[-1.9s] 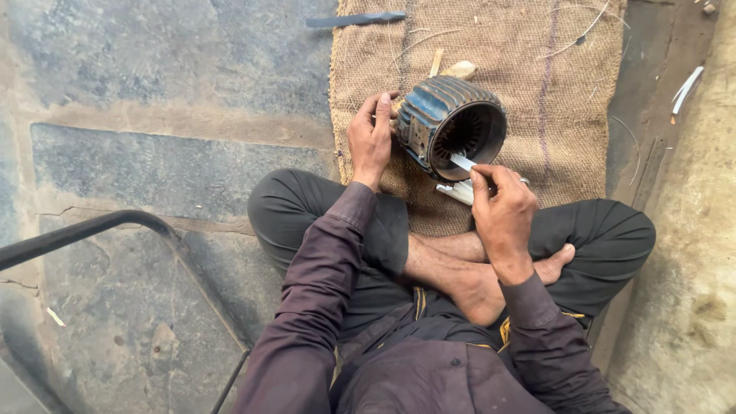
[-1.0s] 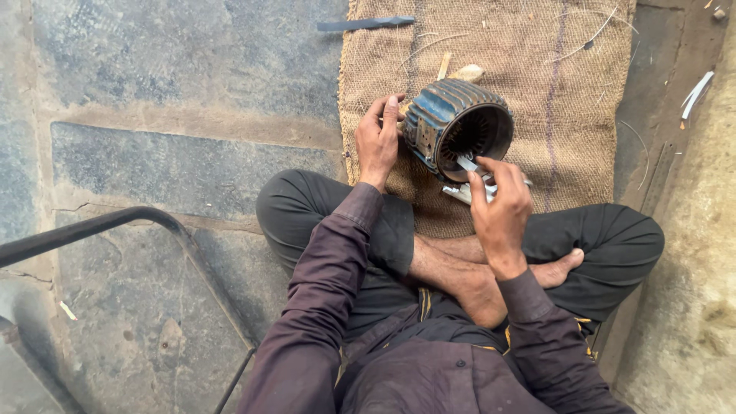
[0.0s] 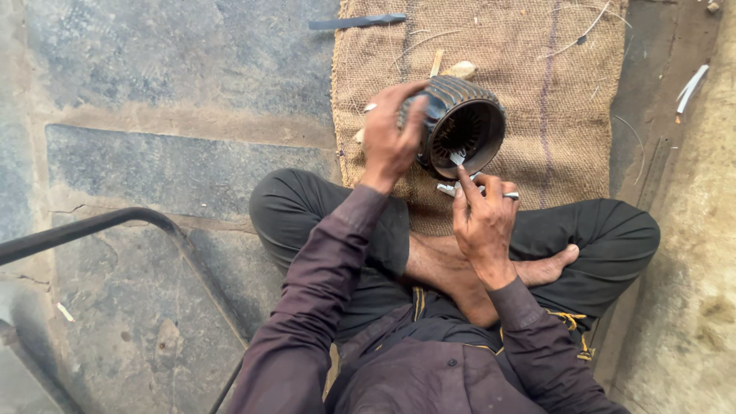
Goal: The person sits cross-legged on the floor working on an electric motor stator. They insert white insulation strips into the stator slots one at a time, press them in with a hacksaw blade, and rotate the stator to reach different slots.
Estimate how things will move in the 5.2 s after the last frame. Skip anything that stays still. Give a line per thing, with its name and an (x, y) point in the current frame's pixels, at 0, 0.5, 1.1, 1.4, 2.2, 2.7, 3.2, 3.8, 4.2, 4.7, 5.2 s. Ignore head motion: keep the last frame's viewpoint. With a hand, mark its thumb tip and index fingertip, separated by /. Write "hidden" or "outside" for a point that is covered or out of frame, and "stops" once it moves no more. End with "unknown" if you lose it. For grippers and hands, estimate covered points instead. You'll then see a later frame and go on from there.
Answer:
blue ribbed motor stator: (453, 127) (464, 130) (468, 148) (463, 155) (449, 160) (445, 158) (441, 152) (437, 146) (431, 143) (433, 140) (435, 136)
white insulation strip: (458, 159) (450, 155) (450, 167) (445, 171) (432, 173) (432, 173) (432, 173) hidden hidden hidden hidden
white insulation strip: hidden hidden hidden hidden hidden (459, 209) (479, 226) (453, 173) (445, 165) (452, 162) hidden
left hand: (422, 102)/(424, 86) (501, 79)/(490, 88) (484, 70)/(485, 81) (479, 79)/(481, 88) (463, 84)/(467, 93) (457, 83)/(462, 92) (452, 78)/(458, 88) (449, 72)/(455, 82) (448, 66)/(456, 79) (450, 64)/(458, 76) (454, 61)/(462, 71)
right hand: (458, 191)/(460, 168) (453, 186)/(458, 161) (460, 197)/(462, 179) (456, 202)/(458, 181) (481, 226)/(487, 208) (426, 218)/(440, 201) (494, 207)/(478, 200) (444, 170)/(449, 159) (442, 160)/(441, 149) (447, 154)/(448, 140) (449, 149)/(461, 132)

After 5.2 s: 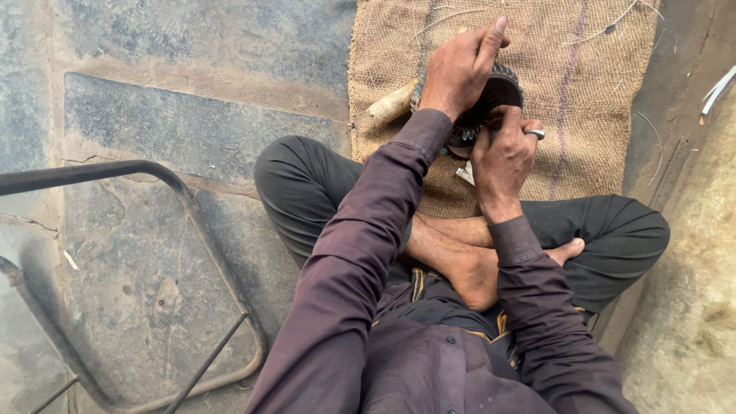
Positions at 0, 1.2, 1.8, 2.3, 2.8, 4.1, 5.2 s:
blue ribbed motor stator: (471, 107) (477, 104) (481, 103) (482, 100) (489, 96) (508, 99) (508, 99)
left hand: (504, 22)/(507, 39) (514, 17)/(516, 34) (518, 14)/(520, 29) (520, 13)/(522, 32) (526, 10)/(524, 30) (543, 11)/(539, 35) (542, 15)/(537, 37)
right hand: (485, 120)/(501, 101) (493, 120)/(504, 96) (496, 116)/(515, 88) (502, 107)/(510, 92) (506, 123)/(501, 95) (525, 128)/(529, 118) (508, 152)/(522, 132)

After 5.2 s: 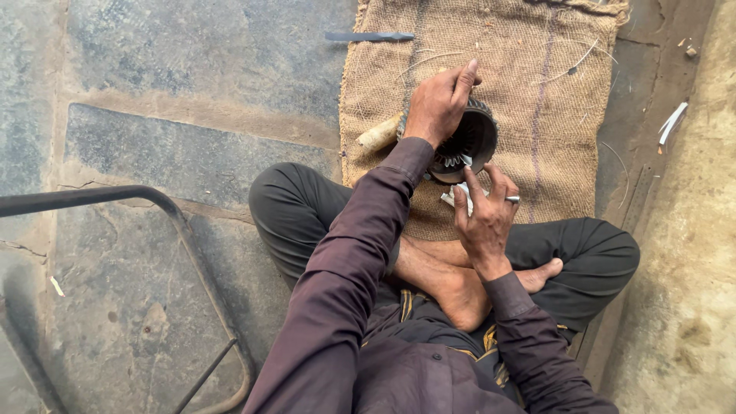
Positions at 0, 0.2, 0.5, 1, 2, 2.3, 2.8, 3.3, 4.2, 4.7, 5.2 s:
blue ribbed motor stator: (453, 138) (454, 138) (454, 138) (454, 140) (454, 140) (456, 140) (460, 143) (464, 146) stops
white insulation strip: hidden hidden hidden hidden hidden hidden hidden (476, 198) (483, 202) (485, 204) (518, 195)
right hand: (455, 187)/(467, 168) (458, 183)/(470, 163) (454, 179)/(468, 162) (452, 176)/(466, 157) (481, 201)/(486, 198) (472, 209)/(477, 199) (489, 195)/(488, 187) (476, 192)/(480, 187) (471, 195)/(482, 185) (480, 190)/(487, 182) (517, 181)/(521, 169)

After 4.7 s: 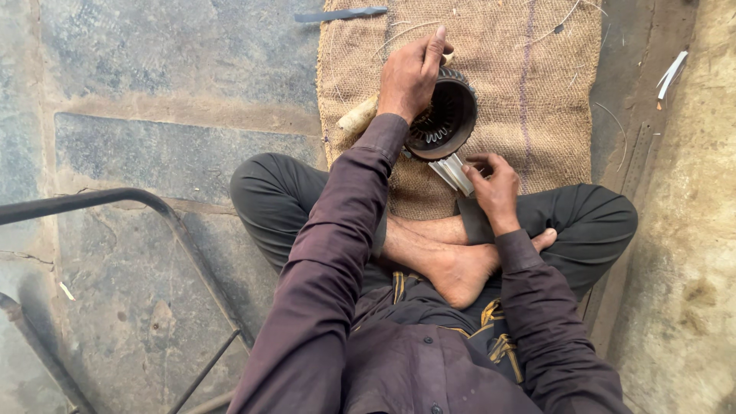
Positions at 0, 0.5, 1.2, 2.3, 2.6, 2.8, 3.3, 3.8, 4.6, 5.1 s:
blue ribbed motor stator: (435, 113) (435, 113) (435, 114) (430, 116) (429, 114) (429, 112) (422, 110) (414, 111) (424, 110) (430, 107)
white insulation strip: (463, 169) (495, 156) (477, 99) (432, 147) (434, 147) (434, 147) (429, 145) (416, 145) (421, 141) (430, 142)
left hand: (443, 26)/(452, 47) (444, 27)/(452, 45) (473, 88)/(464, 82) (439, 34)/(449, 55) (439, 34)/(449, 54) (438, 35)/(447, 55) (434, 36)/(443, 55) (432, 37)/(436, 62) (438, 37)/(442, 58) (442, 35)/(445, 54)
right hand: (457, 155)/(464, 146) (493, 142)/(497, 128) (473, 98)/(482, 71) (422, 139)/(433, 137) (415, 132)/(430, 133) (415, 129)/(429, 131) (414, 128)/(426, 134) (400, 127)/(413, 124) (419, 148)/(429, 149) (419, 144)/(433, 132)

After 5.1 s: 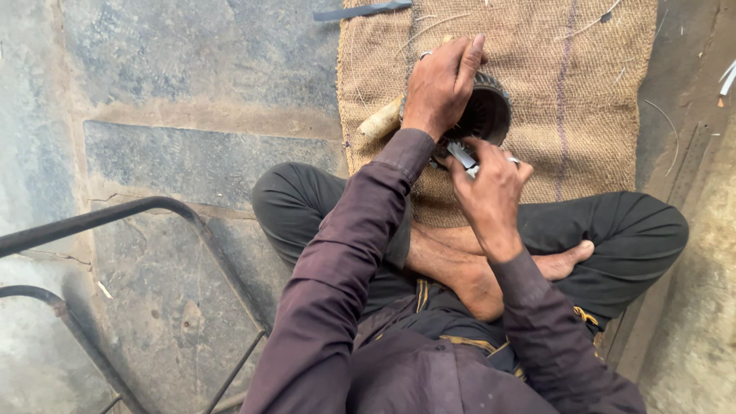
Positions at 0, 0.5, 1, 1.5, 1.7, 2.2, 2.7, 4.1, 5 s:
left hand: (478, 42)/(481, 59) (481, 39)/(484, 59) (489, 39)/(491, 58) (491, 43)/(493, 59) (493, 42)/(494, 58) (494, 41)/(496, 60) (497, 42)/(497, 62) (496, 42)/(498, 61) (491, 48)/(493, 65)
right hand: (449, 158)/(466, 145) (463, 161)/(469, 160) (461, 185)/(473, 158) (459, 183)/(471, 157) (456, 184)/(470, 155) (454, 183)/(472, 152) (451, 176)/(474, 144) (445, 177)/(465, 143) (501, 192)/(509, 181)

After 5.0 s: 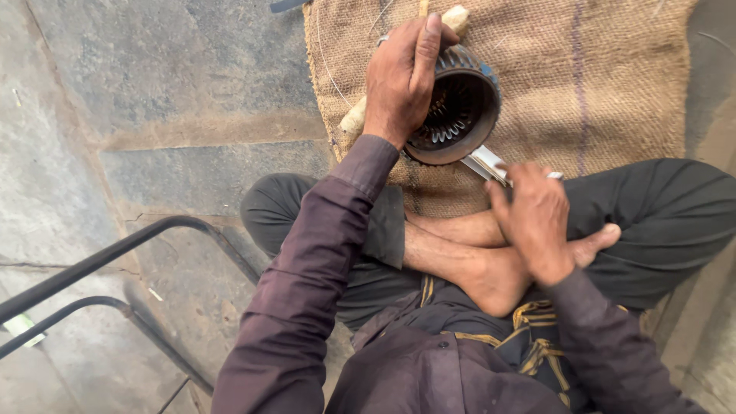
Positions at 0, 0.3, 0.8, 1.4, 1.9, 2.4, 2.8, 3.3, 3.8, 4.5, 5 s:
blue ribbed motor stator: (446, 103) (449, 101) (450, 102) (438, 106) (438, 106) (438, 106) (439, 100) (450, 89) (446, 87) (465, 84) (469, 84)
left hand: (431, 26)/(448, 39) (428, 28)/(442, 47) (435, 28)/(438, 34) (458, 246)/(443, 227) (453, 315)/(441, 291) (458, 299)/(451, 259) (364, 155)/(368, 130) (441, 44)/(456, 38) (411, 52)/(437, 39) (394, 63)/(428, 45) (397, 62)/(429, 43)
right hand: (487, 184)/(497, 169) (482, 177)/(497, 151) (463, 183)/(482, 164) (443, 265)/(476, 264) (494, 320)/(522, 317) (483, 261)/(499, 255) (488, 184)/(499, 159) (502, 167)/(512, 130) (464, 157)/(487, 119) (461, 131)/(487, 60) (460, 120)/(479, 51)

